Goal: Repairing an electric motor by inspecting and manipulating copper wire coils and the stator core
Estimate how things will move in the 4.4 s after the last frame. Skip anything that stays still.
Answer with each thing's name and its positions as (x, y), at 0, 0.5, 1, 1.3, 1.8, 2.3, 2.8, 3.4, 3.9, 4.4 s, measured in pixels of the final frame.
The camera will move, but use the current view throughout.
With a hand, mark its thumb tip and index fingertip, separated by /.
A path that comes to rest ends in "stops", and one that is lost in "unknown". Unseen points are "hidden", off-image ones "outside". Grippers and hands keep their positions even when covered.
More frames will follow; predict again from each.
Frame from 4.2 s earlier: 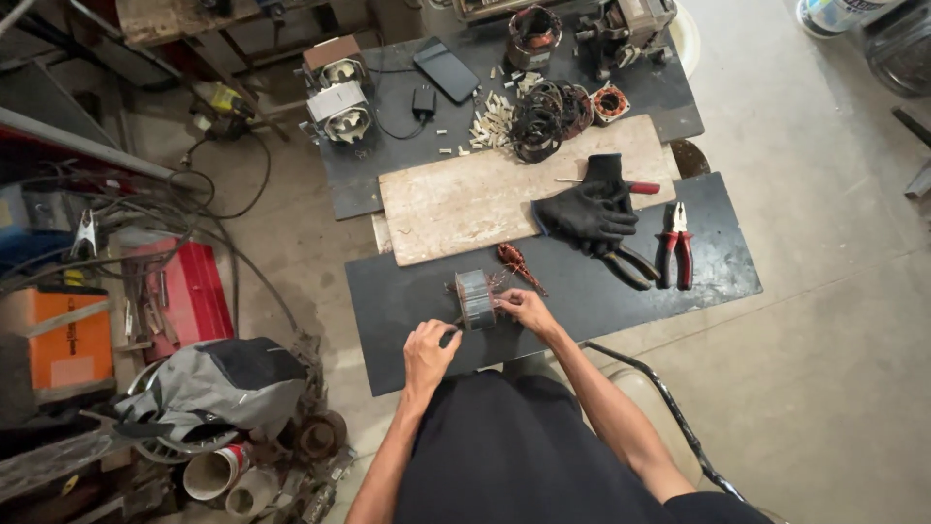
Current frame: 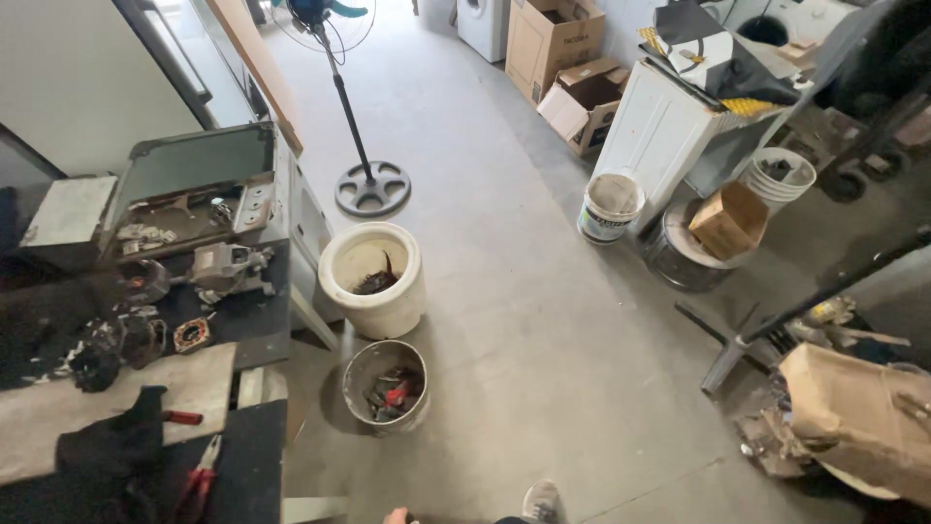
copper wire bundle: hidden hidden hidden (743, 357) (779, 427) outside outside outside outside outside
left hand: (433, 490)/(420, 494) (506, 485)/(500, 492) outside outside outside outside outside outside outside outside

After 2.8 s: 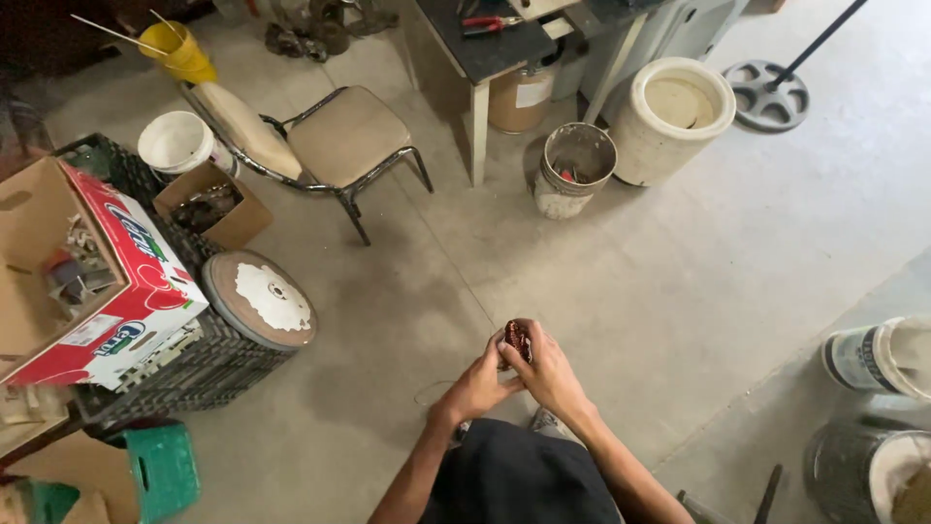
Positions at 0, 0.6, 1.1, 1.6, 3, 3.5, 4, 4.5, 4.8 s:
copper wire bundle: (518, 342) (537, 328) (550, 328) (552, 336) (565, 344) (563, 345) (550, 349) (565, 361) (555, 355)
left hand: (537, 383)/(508, 324) (559, 345)/(555, 330) (554, 342)/(565, 334) (565, 352)/(571, 332) (567, 362)/(571, 351) (562, 363)/(564, 352) (575, 367)/(549, 353) (580, 391)/(579, 349) (564, 376)/(572, 367)
right hand: (501, 346)/(513, 322) (561, 362)/(559, 349) (569, 362)/(575, 378) (570, 364)/(570, 381) (580, 366)/(586, 399) (583, 363)/(584, 390) (576, 369)/(566, 385) (577, 388)/(594, 407) (569, 379)/(578, 400)

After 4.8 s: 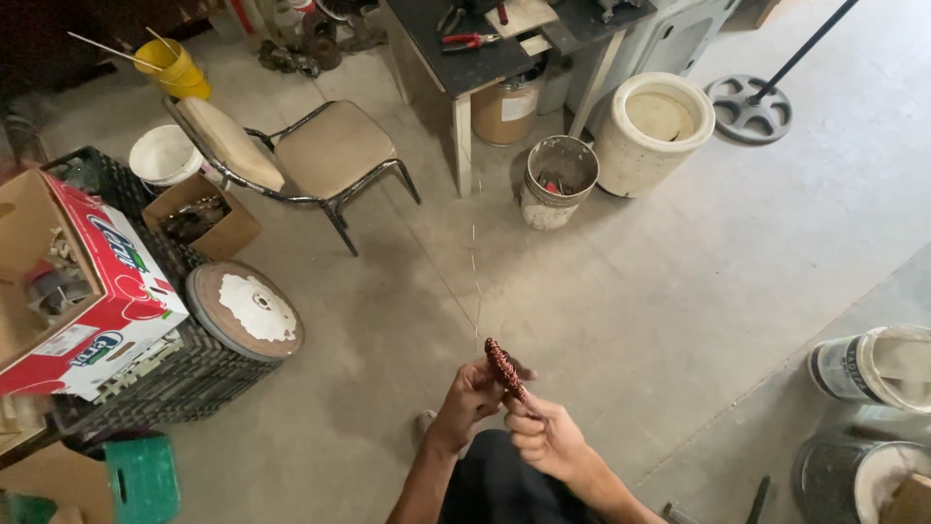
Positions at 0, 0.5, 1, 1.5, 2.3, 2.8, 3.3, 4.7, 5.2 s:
copper wire bundle: (505, 368) (525, 361) (508, 356) (508, 360) (501, 348) (483, 352) (434, 348) (415, 187) (447, 148)
left hand: (510, 390)/(517, 381) (511, 376)/(518, 363) (508, 370)/(506, 352) (515, 372)/(520, 355) (524, 367)/(498, 355) (488, 366)/(490, 344) (418, 367)/(441, 339) (405, 187)/(399, 179) (438, 151)/(437, 153)
right hand: (522, 392)/(529, 414) (539, 385)/(551, 414) (530, 379)/(522, 394) (517, 378)/(523, 399) (520, 377)/(515, 394) (497, 380)/(510, 400) (452, 365)/(467, 392) (431, 214)/(437, 229) (465, 159)/(464, 190)

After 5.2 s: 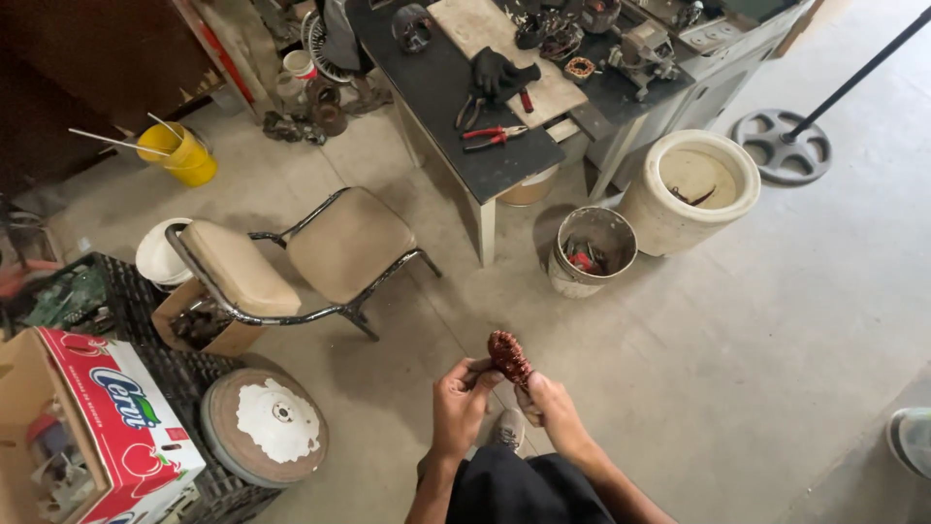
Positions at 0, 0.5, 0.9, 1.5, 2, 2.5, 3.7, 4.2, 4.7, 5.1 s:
copper wire bundle: (509, 358) (470, 339) (456, 318) (440, 302) (442, 300) (440, 292) (442, 306) (423, 286) (387, 252) (361, 230)
left hand: (502, 372)/(498, 368) (474, 350)/(463, 329) (437, 325)/(443, 293) (422, 306)/(436, 292) (431, 303)/(432, 295) (431, 298)/(429, 289) (429, 304)/(441, 285) (405, 291)/(413, 277) (383, 262)/(379, 246) (353, 234)/(356, 221)
right hand: (533, 374)/(533, 405) (499, 347)/(472, 358) (465, 342)/(478, 362) (456, 326)/(458, 345) (457, 317)/(455, 348) (449, 308)/(444, 333) (455, 319)/(465, 347) (436, 300)/(438, 323) (405, 267)/(406, 295) (380, 234)/(376, 271)

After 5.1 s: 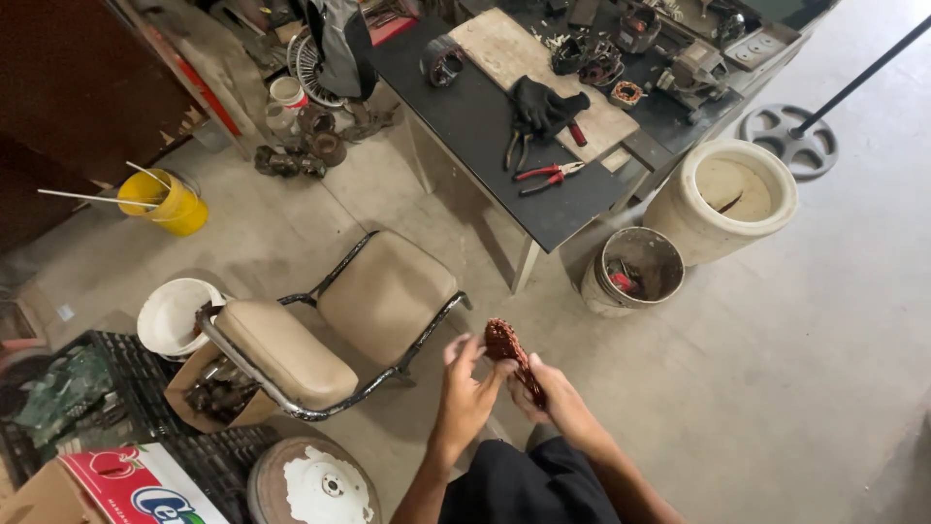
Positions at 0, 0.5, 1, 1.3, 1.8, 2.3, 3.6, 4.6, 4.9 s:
copper wire bundle: (508, 351) (497, 281) (506, 156) (508, 118) (497, 112) (464, 116) (460, 134) (456, 133) (437, 131)
left hand: (512, 364)/(495, 336) (494, 289)/(510, 274) (501, 164)/(501, 158) (519, 109)/(526, 105) (497, 107)/(508, 107) (463, 111)/(473, 113) (463, 139)/(461, 132) (450, 122)/(458, 122) (438, 138)/(438, 128)
right hand: (531, 353)/(534, 398) (511, 298)/(531, 319) (525, 177)/(533, 202) (531, 148)/(545, 161) (515, 139)/(530, 155) (481, 136)/(470, 157) (477, 151)/(473, 173) (467, 162)/(474, 180) (457, 144)/(453, 168)

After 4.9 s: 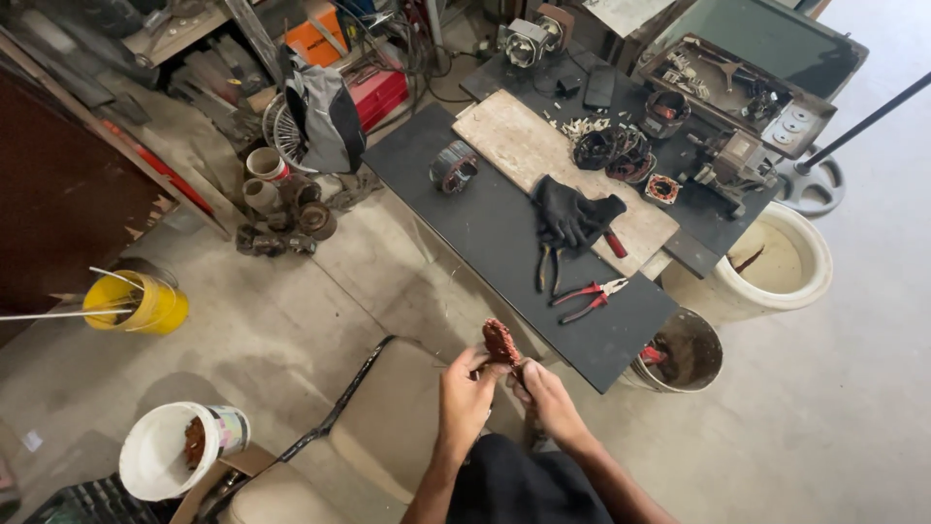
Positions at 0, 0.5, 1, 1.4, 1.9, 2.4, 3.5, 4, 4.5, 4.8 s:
copper wire bundle: (502, 346) (515, 333) (567, 300) (579, 285) (569, 270) (553, 210) (529, 141) (565, 137) (546, 115) (521, 113)
left hand: (507, 366)/(504, 346) (521, 352)/(525, 337) (574, 304)/(575, 292) (580, 305)/(581, 294) (589, 282)/(582, 271) (561, 213)/(562, 197) (522, 141)/(516, 143) (562, 147)/(561, 141) (543, 115)/(552, 112) (513, 110)/(524, 110)
right hand: (528, 363)/(524, 387) (522, 362)/(536, 387) (579, 329)/(599, 346) (603, 301)/(609, 335) (601, 284)/(581, 304) (564, 237)/(577, 257) (536, 160)/(529, 184) (575, 151)/(561, 176) (553, 131)/(527, 153) (521, 133)/(502, 153)

